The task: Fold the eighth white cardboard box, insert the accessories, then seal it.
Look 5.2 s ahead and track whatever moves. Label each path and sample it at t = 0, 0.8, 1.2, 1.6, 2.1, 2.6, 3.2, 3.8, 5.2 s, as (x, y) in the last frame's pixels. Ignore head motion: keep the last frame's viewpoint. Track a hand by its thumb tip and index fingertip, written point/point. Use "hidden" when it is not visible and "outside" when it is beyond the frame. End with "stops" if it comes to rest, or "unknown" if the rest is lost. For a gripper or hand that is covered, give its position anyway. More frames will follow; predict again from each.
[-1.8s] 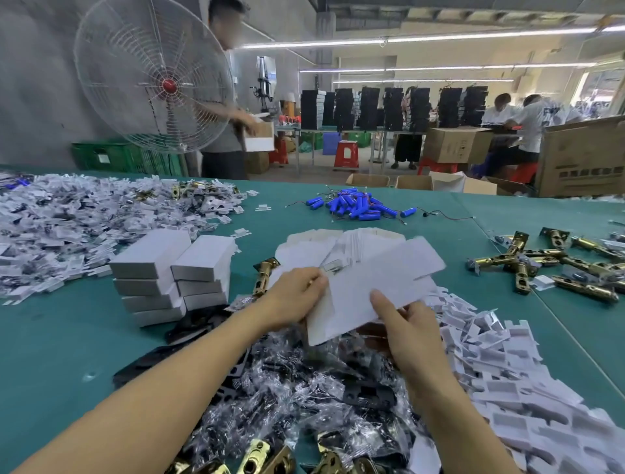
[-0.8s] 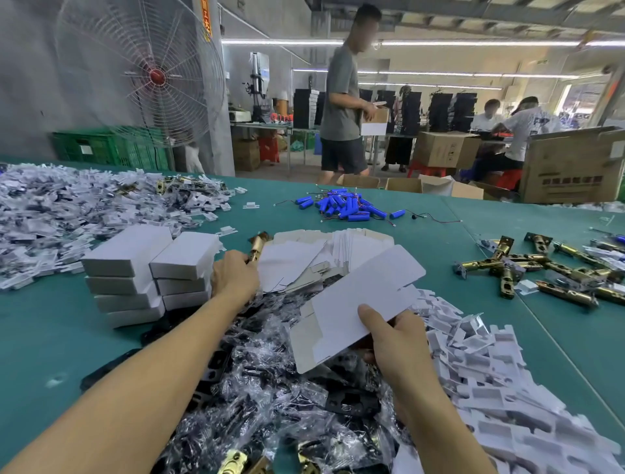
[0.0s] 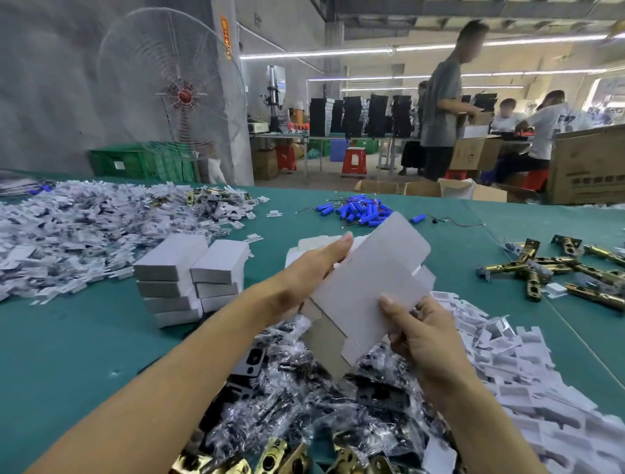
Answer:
white cardboard box: (366, 291) (338, 274) (343, 285) (347, 292) (348, 316) (352, 316) (329, 287) (329, 295) (344, 297)
left hand: (355, 236)/(370, 267) (371, 345)/(332, 222) (367, 341)/(329, 229) (370, 355)/(343, 246) (369, 373)/(356, 266) (370, 375)/(368, 277) (346, 317)/(332, 248) (346, 297)/(338, 269) (343, 325)/(338, 258)
right hand: (380, 299)/(383, 298) (341, 313)/(317, 279) (370, 281)/(355, 290) (382, 303)/(369, 294) (373, 328)/(367, 302) (365, 330)/(384, 325) (360, 280)/(360, 282) (335, 291)/(327, 293) (355, 278)/(365, 294)

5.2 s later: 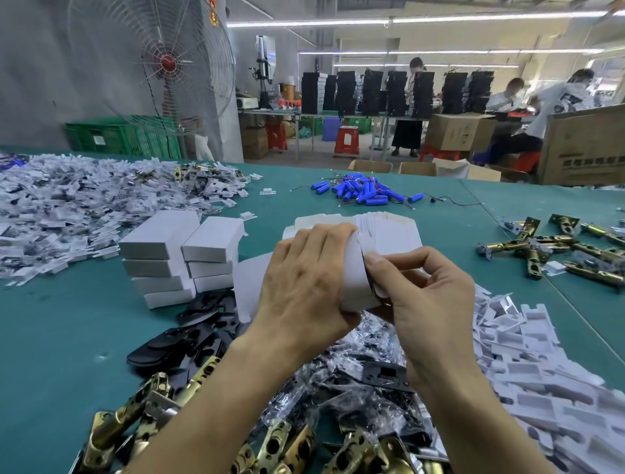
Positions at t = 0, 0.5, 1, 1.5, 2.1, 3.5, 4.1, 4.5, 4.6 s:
white cardboard box: (352, 274) (349, 266) (334, 252) (335, 255) (360, 216) (286, 208) (237, 190) (332, 267) (333, 267)
brass door latch: hidden hidden hidden hidden hidden (296, 444) (313, 322) (424, 241) (413, 242)
left hand: (349, 304)/(344, 233) (351, 293)/(338, 219) (347, 273)/(323, 208) (338, 258)/(336, 194) (334, 205)/(307, 221) (331, 244)/(284, 204) (292, 200)/(246, 176) (343, 328)/(335, 255) (351, 331)/(340, 248)
right hand: (365, 254)/(377, 270) (363, 251)/(356, 257) (348, 273)/(354, 250) (329, 268)/(336, 226) (394, 245)/(438, 193) (296, 461)/(260, 443) (323, 333)/(320, 318) (439, 222)/(466, 214) (426, 221)/(458, 214)

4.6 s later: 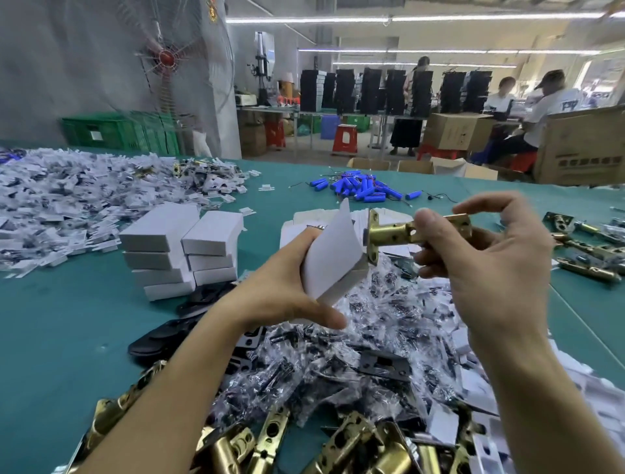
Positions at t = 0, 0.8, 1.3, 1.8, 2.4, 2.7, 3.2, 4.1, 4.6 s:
white cardboard box: (332, 259) (351, 257) (336, 242) (335, 245) (347, 246) (346, 249) (320, 226) (327, 236) (324, 225)
brass door latch: (410, 233) (424, 237) hidden hidden hidden hidden hidden hidden hidden
small white plastic insert: hidden hidden hidden hidden hidden hidden hidden (440, 217) (347, 188)
left hand: (349, 321)/(339, 241) (367, 321)/(353, 234) (370, 294)/(342, 223) (342, 219)/(377, 232) (345, 237)/(358, 240) (363, 276)/(370, 250) (350, 268)/(331, 238) (341, 275)/(337, 256) (339, 259)/(327, 241)
right hand: (423, 212)/(454, 206) (394, 231)/(402, 236) (396, 215)/(391, 193) (364, 240)/(374, 179) (361, 240)/(354, 236) (372, 251)/(358, 254) (471, 237)/(460, 228) (443, 214)/(450, 204) (353, 179)/(345, 145)

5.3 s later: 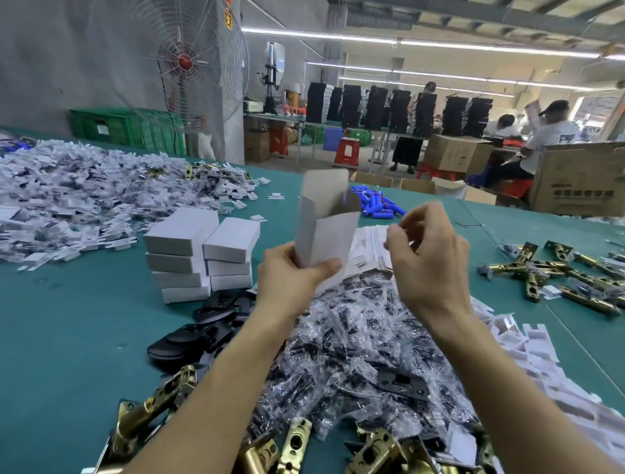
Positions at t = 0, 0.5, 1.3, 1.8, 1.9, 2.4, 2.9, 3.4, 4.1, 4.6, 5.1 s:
white cardboard box: (325, 230) (287, 202) (308, 207) (343, 232) (356, 245) (362, 270) (343, 252) (327, 240) (325, 246) (350, 267) (352, 268)
black strike plate: hidden hidden hidden (396, 292) (401, 289) (382, 242) (344, 235) hidden hidden hidden hidden
small clear bag of screws: hidden hidden hidden hidden hidden hidden hidden hidden (386, 272) (362, 239) hidden
left hand: (341, 261)/(325, 248) (307, 214)/(292, 216) (329, 230)/(317, 223) (352, 261)/(344, 244) (359, 278)/(356, 261) (366, 295)/(369, 272) (368, 275)/(364, 258) (348, 257)/(335, 242) (341, 266)/(329, 249) (356, 290)/(354, 264) (359, 289)/(358, 264)
right hand: (392, 225)/(398, 230) (260, 350)/(256, 322) (263, 339)/(279, 323) (400, 284)/(390, 270) (414, 278)/(408, 261) (395, 231)/(380, 231) (352, 231)/(337, 226) (403, 242)/(389, 237) (382, 276)/(385, 254) (372, 244)/(365, 233) (379, 259)/(362, 249)

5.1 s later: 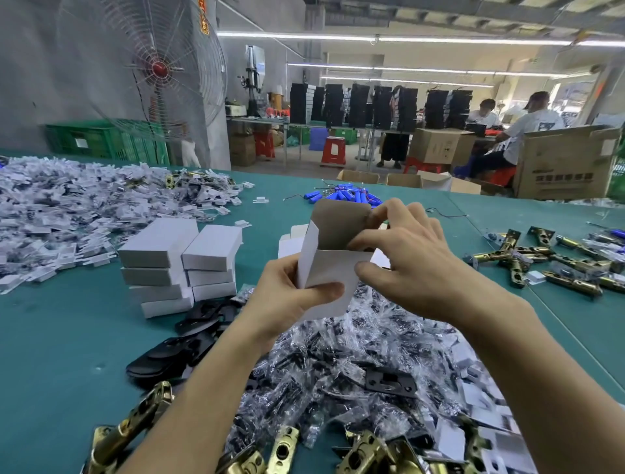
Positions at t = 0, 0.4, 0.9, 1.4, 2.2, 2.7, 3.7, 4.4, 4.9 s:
white cardboard box: (332, 269) (351, 295) (364, 321) (365, 328) stops
left hand: (341, 290)/(338, 264) (361, 302)/(360, 286) (359, 309)/(357, 281) (353, 314)/(345, 286) (354, 283)/(354, 277) (351, 286)/(350, 285) (360, 289)/(347, 271) (355, 306)/(350, 281) (352, 309)/(346, 280)
right hand: (357, 258)/(339, 249) (377, 280)/(360, 260) (384, 299)/(364, 292) (394, 280)/(378, 283) (379, 293)/(374, 285) (381, 290)/(387, 288) (365, 290)/(377, 293) (379, 298)/(368, 285) (376, 295)/(355, 281)

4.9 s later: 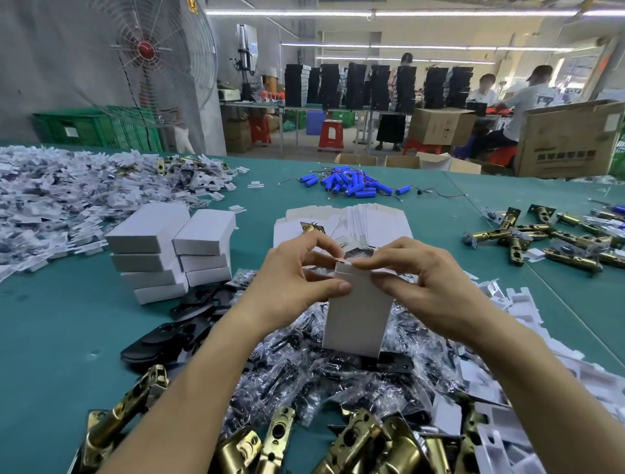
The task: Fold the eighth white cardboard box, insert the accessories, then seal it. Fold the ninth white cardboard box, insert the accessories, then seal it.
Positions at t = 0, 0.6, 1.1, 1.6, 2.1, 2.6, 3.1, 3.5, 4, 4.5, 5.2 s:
white cardboard box: (358, 313) (357, 313) (347, 229) (315, 231) (204, 214) (213, 212) (203, 218) stops
brass door latch: (311, 229) (311, 229) (311, 229) (311, 229) (311, 229) (311, 229) (311, 229) (311, 229) (319, 223) (324, 221) (332, 228)
flat white cardboard box blank: hidden hidden hidden hidden (303, 238) (303, 238) (303, 238) (322, 228) (327, 220) (332, 222) (336, 222)
left hand: (347, 289)/(340, 260) (352, 283)/(345, 273) (331, 231)/(319, 221) (298, 219)/(283, 221) (207, 211)/(174, 209) (205, 203)/(199, 195) (321, 249)/(314, 245) (311, 242)/(308, 241) (305, 232)/(300, 246) (313, 225)/(309, 238) (330, 242)/(317, 259)
right hand: (370, 274)/(349, 260) (371, 301)/(364, 274) (376, 228)/(382, 211) (349, 233)/(350, 216) (327, 259)/(320, 245) (355, 274)/(348, 266) (358, 294)/(353, 299) (358, 295)/(352, 299) (355, 299)/(352, 304) (352, 301)/(347, 303) (352, 301)/(346, 301)

